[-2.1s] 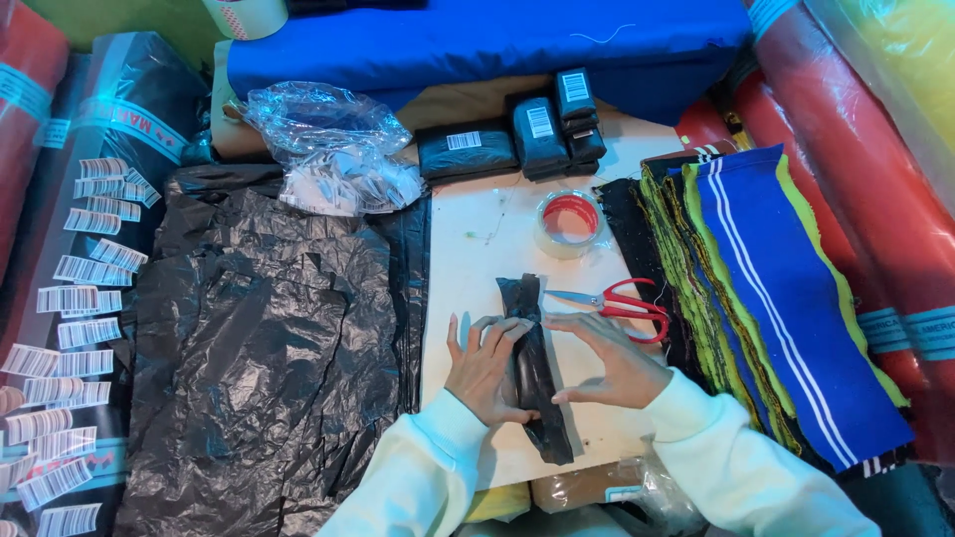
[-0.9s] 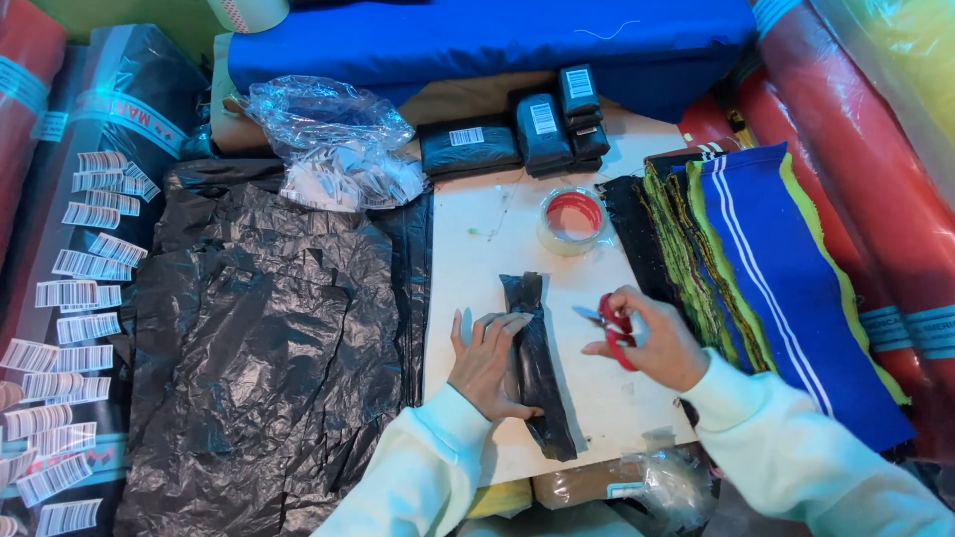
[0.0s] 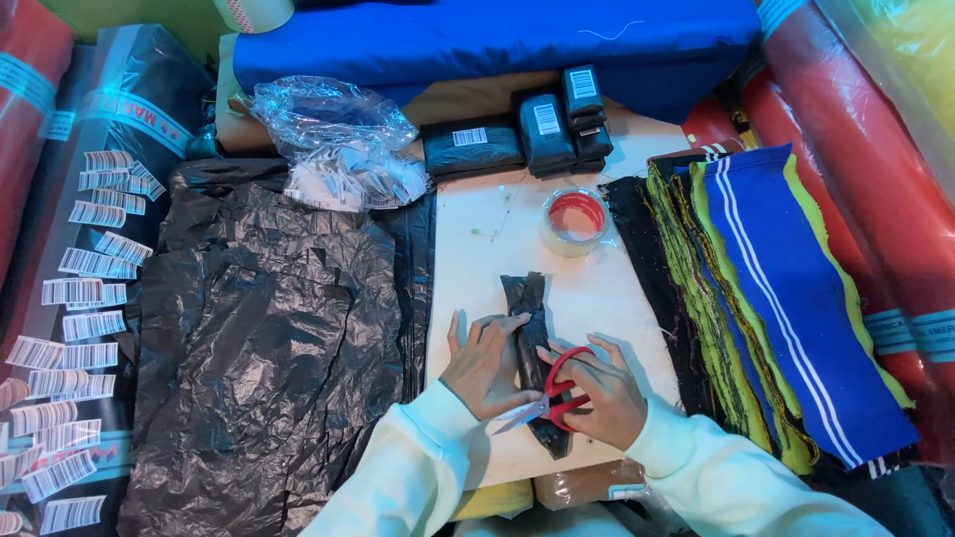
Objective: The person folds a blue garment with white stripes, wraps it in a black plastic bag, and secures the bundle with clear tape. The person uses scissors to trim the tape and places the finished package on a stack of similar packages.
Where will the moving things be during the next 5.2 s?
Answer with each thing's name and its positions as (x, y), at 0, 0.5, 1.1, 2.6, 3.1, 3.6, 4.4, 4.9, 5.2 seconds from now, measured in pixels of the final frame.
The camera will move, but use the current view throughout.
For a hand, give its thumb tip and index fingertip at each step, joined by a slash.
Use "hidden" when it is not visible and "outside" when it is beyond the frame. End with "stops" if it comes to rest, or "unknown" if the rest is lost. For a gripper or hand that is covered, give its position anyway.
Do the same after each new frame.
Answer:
red-handled scissors: (549, 401) (547, 409) (646, 307) (619, 282) (619, 287) (575, 346) (616, 316) stops
left hand: (541, 394)/(526, 317) (548, 411)/(523, 319) (549, 411)/(525, 320) (547, 410)/(525, 319) (549, 410)/(525, 318) (551, 409)/(521, 324) (552, 409)/(550, 329) (550, 408)/(545, 336) (549, 409)/(519, 315)
right hand: (550, 410)/(545, 365) (545, 422)/(543, 368) (626, 311)/(631, 326) (600, 293)/(621, 302) (598, 300)/(619, 309) (583, 362)/(578, 342) (563, 327)/(555, 321) (537, 338)/(538, 337) (540, 315)/(539, 321)

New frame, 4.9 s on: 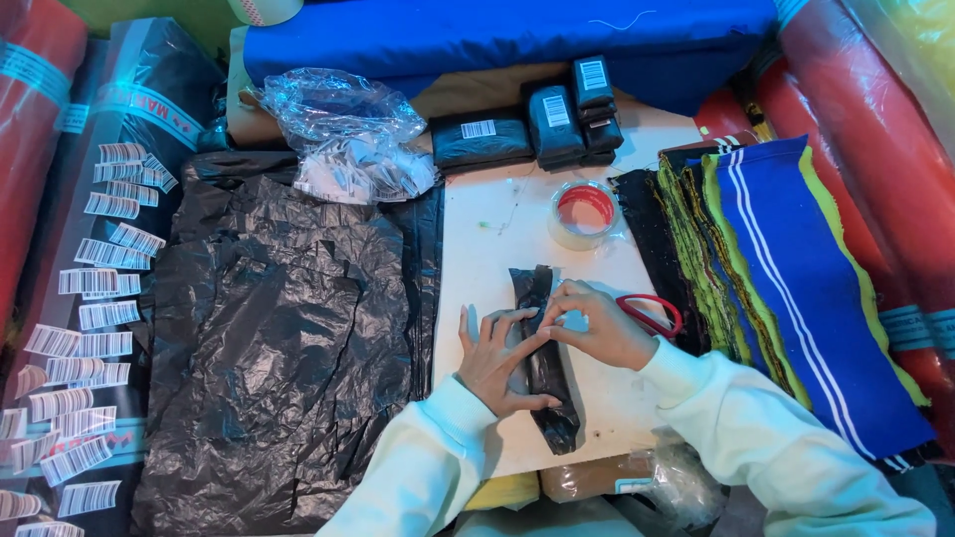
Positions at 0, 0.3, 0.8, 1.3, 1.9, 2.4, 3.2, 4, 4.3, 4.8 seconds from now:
left hand: (558, 402)/(553, 330) (557, 403)/(527, 308) stops
right hand: (546, 332)/(546, 331) (549, 309)/(548, 315) (537, 321)/(539, 321) (536, 326)/(540, 324) (537, 311)/(536, 306) (533, 312)/(530, 320) (540, 303)/(543, 301) (572, 237)/(574, 229) (574, 238)/(574, 227) (545, 354)/(542, 339)

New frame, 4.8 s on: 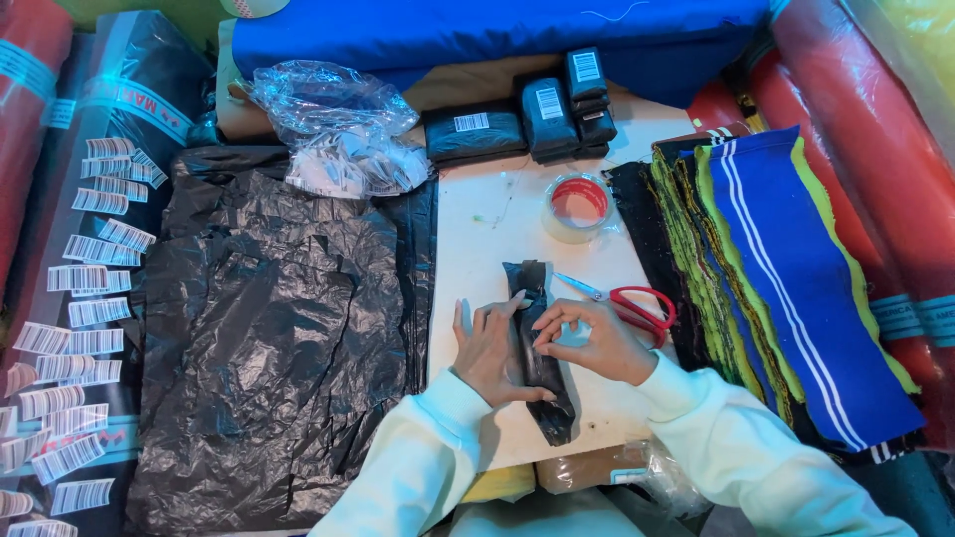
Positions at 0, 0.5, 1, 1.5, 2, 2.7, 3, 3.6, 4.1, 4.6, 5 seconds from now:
long black plastic-wrapped bundle: (539, 354) (537, 353) (538, 353) (538, 353) (537, 354) (536, 354) (538, 353) (537, 353) (537, 354) (542, 356) (515, 349)
left hand: (551, 395)/(520, 297) (549, 391)/(520, 296) (547, 392)/(520, 296) (544, 392)/(520, 297) (544, 395)/(521, 300) (549, 398)/(522, 298) (549, 396)/(523, 298) (549, 395)/(523, 297) (546, 399)/(523, 299) (557, 397)/(535, 323) (541, 397)/(527, 388)
right hand: (540, 347)/(536, 332) (538, 361)/(534, 360) (536, 366)/(534, 366) (540, 396)/(529, 363) (552, 405)/(528, 378) (543, 358)/(541, 360) (540, 357)/(543, 359) (534, 356)/(537, 361) (529, 343)/(534, 344) (559, 314)/(526, 302) (564, 333)/(550, 319)

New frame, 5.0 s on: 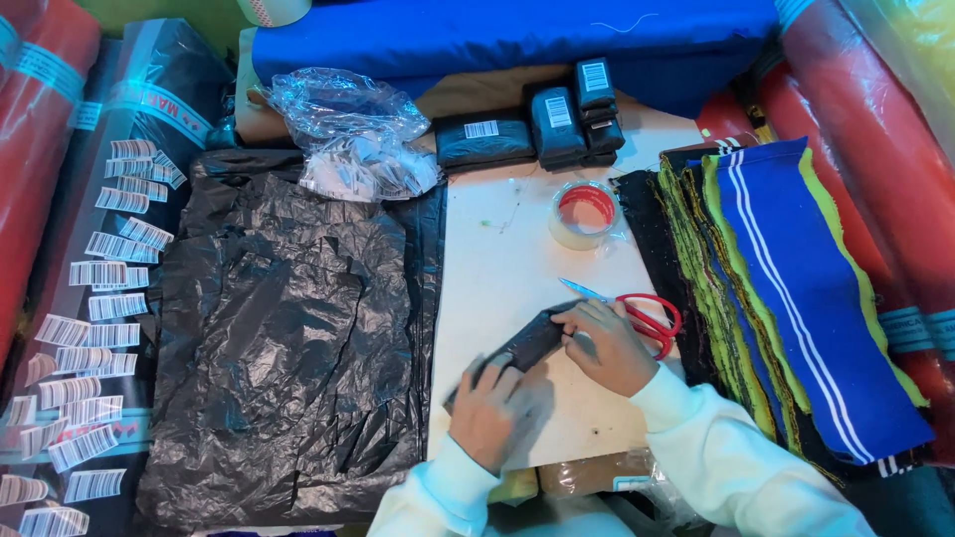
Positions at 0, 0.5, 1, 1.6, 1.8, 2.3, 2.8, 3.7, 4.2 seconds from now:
left hand: (542, 400)/(529, 391) (546, 384)/(536, 323) (515, 370)/(480, 323) (524, 371)/(491, 322) (559, 364)/(543, 325) (553, 351)/(548, 323) (557, 356)/(552, 324) (553, 352)/(549, 352) (556, 355)/(549, 349)
right hand: (568, 338)/(554, 324) (532, 384)/(540, 320) (553, 391)/(566, 320) (589, 359)/(604, 342) (576, 370)/(588, 359) (572, 355)/(578, 353) (585, 352)/(595, 336) (587, 367)/(584, 346) (563, 372)/(564, 341)

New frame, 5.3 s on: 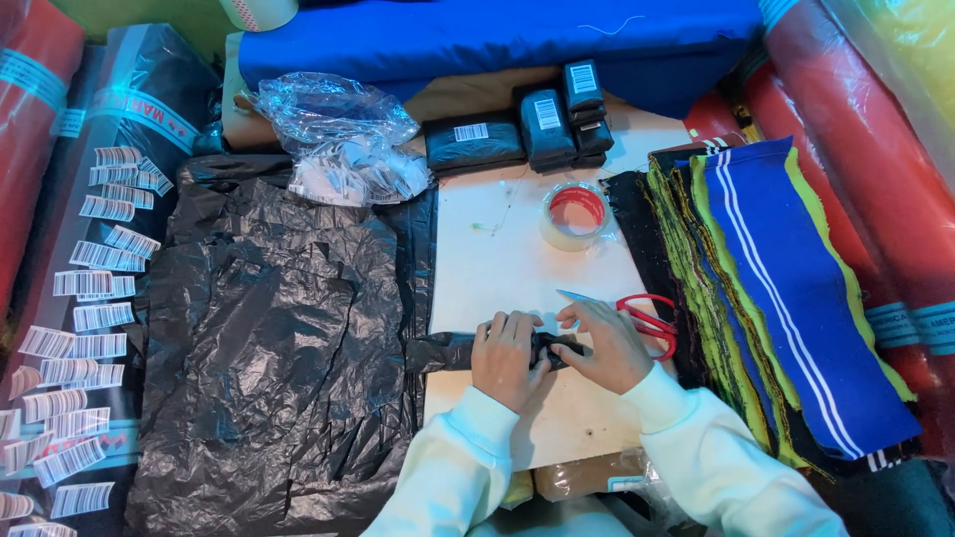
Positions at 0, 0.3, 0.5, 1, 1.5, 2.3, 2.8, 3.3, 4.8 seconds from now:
left hand: (542, 349)/(537, 329) (545, 348)/(536, 335) (541, 344)/(537, 339) (541, 345)/(539, 348) (549, 351)/(545, 352) (546, 351)/(548, 344) (553, 354)/(548, 352) (553, 368)/(543, 363) (552, 363)/(533, 365)
right hand: (559, 349)/(562, 323) (563, 344)/(565, 339) (565, 347)/(568, 343) (569, 347)/(573, 356) (573, 372)/(576, 363) (561, 370)/(569, 364) (559, 369)/(565, 362) (559, 370)/(566, 362) (557, 360)/(564, 360)

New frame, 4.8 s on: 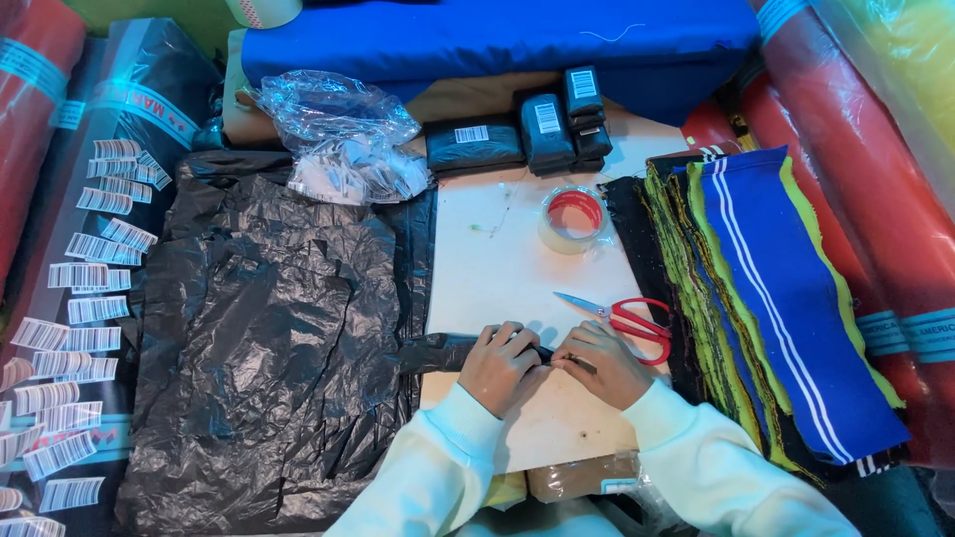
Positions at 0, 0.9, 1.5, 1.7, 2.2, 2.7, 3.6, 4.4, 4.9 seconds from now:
long black plastic-wrapped bundle: (479, 354) (478, 353) (477, 355) (476, 355) (477, 355) (480, 320) (502, 285) stops
left hand: (547, 365)/(529, 367) (538, 358)/(532, 356) (540, 354)/(532, 353) (539, 356)/(530, 357) (537, 350)/(528, 351) (536, 360)/(525, 361) (520, 334)/(505, 307) (513, 353)/(507, 362) (509, 370)/(512, 363)
right hand: (553, 363)/(559, 363) (559, 357)/(555, 353) (560, 356)/(555, 357) (561, 357)/(558, 352) (560, 354)/(558, 357) (550, 376)/(551, 373) (537, 372)/(529, 359) (539, 372)/(526, 364) (538, 368)/(522, 361)

